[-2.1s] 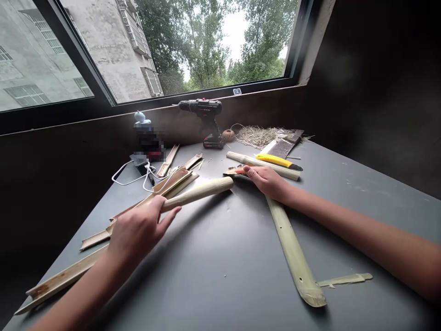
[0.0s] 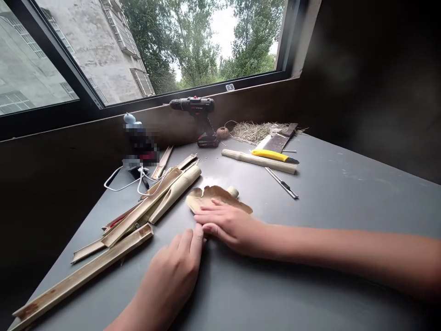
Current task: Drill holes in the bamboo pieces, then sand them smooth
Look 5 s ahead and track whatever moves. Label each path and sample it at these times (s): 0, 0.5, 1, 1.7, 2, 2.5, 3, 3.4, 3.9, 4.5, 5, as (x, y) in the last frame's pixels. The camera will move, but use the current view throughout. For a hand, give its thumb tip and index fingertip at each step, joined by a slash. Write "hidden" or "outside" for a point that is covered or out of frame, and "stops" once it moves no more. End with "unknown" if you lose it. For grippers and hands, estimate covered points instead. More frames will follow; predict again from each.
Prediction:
torn sheet of sandpaper: (215, 199) (217, 194) (215, 190) (219, 182) (226, 171) (229, 177) (213, 203) (217, 207) (219, 198) (237, 169) (220, 208)
split bamboo piece with drilled holes: (210, 230) (220, 211) (219, 211) (221, 204) (224, 204) (230, 208) (233, 207) (237, 210) (236, 210) (239, 210) (240, 209)
left hand: (192, 246)/(202, 229) (208, 244)/(195, 249) (211, 244)/(194, 252) (223, 236)/(199, 233) (218, 226)/(207, 234) (222, 225)/(214, 246) (223, 227)/(215, 248) (226, 236)/(219, 258) (227, 237)/(218, 255) (225, 234)/(217, 254) (230, 242)/(222, 257)
right hand: (205, 219)/(195, 220) (210, 210)/(202, 216) (217, 205)/(206, 204) (217, 209)/(205, 207) (225, 190)/(215, 191) (226, 190)/(217, 194) (223, 210)/(210, 216) (224, 220)/(212, 228) (228, 213)/(216, 219) (238, 184)/(228, 192) (231, 225)/(215, 225)

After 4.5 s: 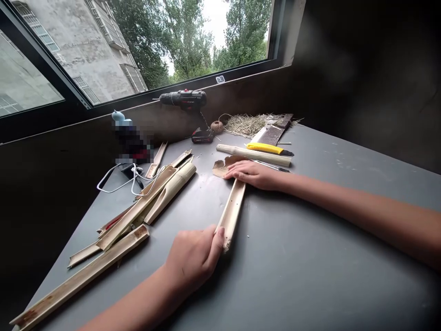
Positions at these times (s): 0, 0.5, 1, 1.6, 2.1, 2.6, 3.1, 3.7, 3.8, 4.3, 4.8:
torn sheet of sandpaper: (229, 165) (211, 206) (213, 208) (224, 175) (223, 167) (216, 194) (208, 214) (225, 170) (209, 196) (208, 209) (225, 167)
split bamboo piece with drilled holes: (233, 206) (234, 205) (235, 207) (234, 212) (232, 209) (232, 211) (230, 202) (210, 208) (221, 203) (224, 218) (229, 209)
left hand: (218, 231)/(211, 251) (223, 239)/(216, 254) (225, 239)/(217, 253) (227, 240)/(215, 256) (229, 244)/(215, 257) (228, 245)/(216, 259) (227, 246)/(216, 260) (185, 226)/(186, 238) (192, 231)/(192, 239) (127, 146)/(130, 146) (114, 148)/(127, 142)
right hand: (230, 180)/(221, 189) (222, 223)/(208, 224) (222, 225)/(209, 231) (226, 191)/(217, 197) (225, 186)/(215, 191) (222, 207)/(215, 215) (221, 227)/(210, 233) (217, 189)/(208, 188) (216, 207)/(202, 204) (221, 222)/(205, 219) (225, 194)/(214, 195)

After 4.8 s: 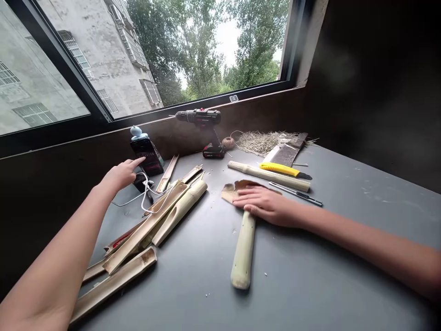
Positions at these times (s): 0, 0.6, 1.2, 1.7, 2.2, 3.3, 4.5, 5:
torn sheet of sandpaper: (241, 191) (221, 225) (222, 244) (277, 172) (251, 199) (226, 231) (219, 245) (227, 217)
split bamboo piece with drilled holes: (245, 239) (239, 233) (239, 234) (253, 249) (232, 259) (225, 287) (223, 292) (221, 285)
left hand: (132, 164)/(144, 157) (247, 307)/(245, 284) (231, 310)/(234, 296) (242, 251)/(257, 222) (232, 287)/(210, 290) (219, 316)/(208, 299) (219, 314)/(214, 311) (228, 298)/(214, 299)
right hand: (241, 222)/(228, 221) (227, 249)/(213, 248) (235, 272)/(220, 283) (290, 152)/(284, 168) (263, 197)/(249, 192) (236, 261)/(219, 254) (230, 273)/(213, 264) (231, 253)/(214, 244)

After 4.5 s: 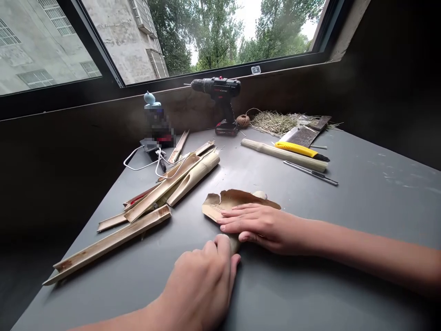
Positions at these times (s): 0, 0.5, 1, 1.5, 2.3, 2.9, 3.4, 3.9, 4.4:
torn sheet of sandpaper: (233, 203) (242, 179) (243, 169) (241, 171) (253, 175) (270, 164) (264, 168) (265, 168) (273, 164)
split bamboo piece with drilled holes: (233, 242) (233, 234) (235, 231) (234, 230) (235, 236) (186, 167) (178, 175) stops
split bamboo piece with pointed tip: (114, 241) (114, 241) (114, 241) (114, 241) (114, 241) (114, 241) (114, 241) (172, 230) (224, 220)
left hand: (230, 256)/(223, 256) (240, 243)/(225, 245) (245, 235)/(232, 243) (244, 231)/(230, 242) (246, 231)/(231, 246) (182, 189)/(166, 188) (144, 197)/(133, 196) unknown
right hand: (243, 225)/(225, 219) (245, 210)/(227, 203) (247, 200)/(229, 195) (248, 202)/(229, 199) (271, 165)/(241, 169) (285, 147)/(271, 146) (275, 154)/(269, 155) (275, 153)/(268, 156) (287, 144)/(287, 158)

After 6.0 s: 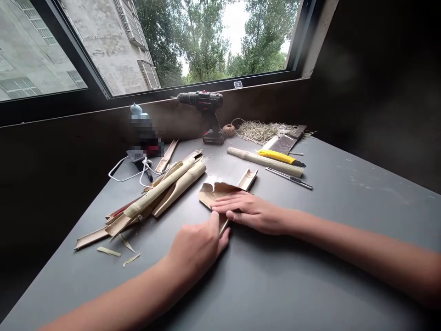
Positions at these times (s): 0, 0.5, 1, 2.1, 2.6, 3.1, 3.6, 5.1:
torn sheet of sandpaper: (219, 194) (230, 174) (240, 169) (221, 187) (216, 183) (214, 182) (234, 166) (238, 172)
split bamboo piece with pointed tip: (231, 208) (219, 212) (229, 218) (229, 203) (218, 197) (223, 198) (230, 207) (168, 181)
left hand: (224, 229)/(215, 219) (217, 215)/(219, 227) (226, 247)/(205, 242) (212, 202)/(216, 236) (204, 204)/(216, 223) (211, 206)/(223, 231) (229, 217)/(221, 246) (158, 191)/(139, 202)
right hand: (234, 200)/(218, 199) (236, 189)/(223, 189) (242, 184)/(228, 180) (232, 203)/(214, 188) (225, 208)/(206, 198) (232, 200)/(214, 196) (241, 183)/(228, 181) (250, 178)/(242, 178)

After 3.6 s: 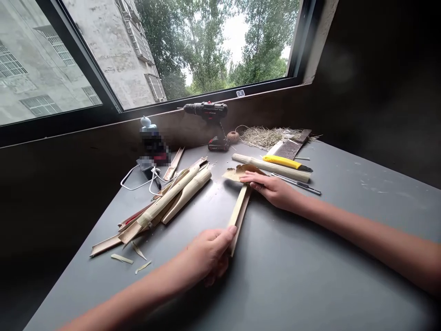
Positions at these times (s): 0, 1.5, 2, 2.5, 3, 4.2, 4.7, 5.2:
torn sheet of sandpaper: (240, 174) (244, 179) (244, 180) (244, 179) (248, 175) (238, 182) (227, 203) (223, 209)
bamboo tube with slanted cut: (187, 195) (187, 195) (187, 195) (191, 190) (236, 214) (238, 217) (238, 218) (237, 213)
split bamboo piece with pointed tip: (238, 215) (178, 189) (178, 185) (182, 182) (212, 199) (206, 200) stops
left hand: (237, 225)/(230, 254) (169, 200)/(151, 210) (166, 200)/(156, 199) (180, 213)/(170, 218) (216, 242)/(215, 237) (220, 239)/(218, 237) (221, 239)/(221, 233) (220, 236)/(220, 229)
right hand: (248, 190)/(235, 188) (256, 185)/(248, 185) (253, 195)/(243, 188) (255, 192)/(243, 188) (255, 184)/(244, 180) (247, 193)/(234, 193) (241, 214)/(227, 212) (244, 214)/(227, 215)

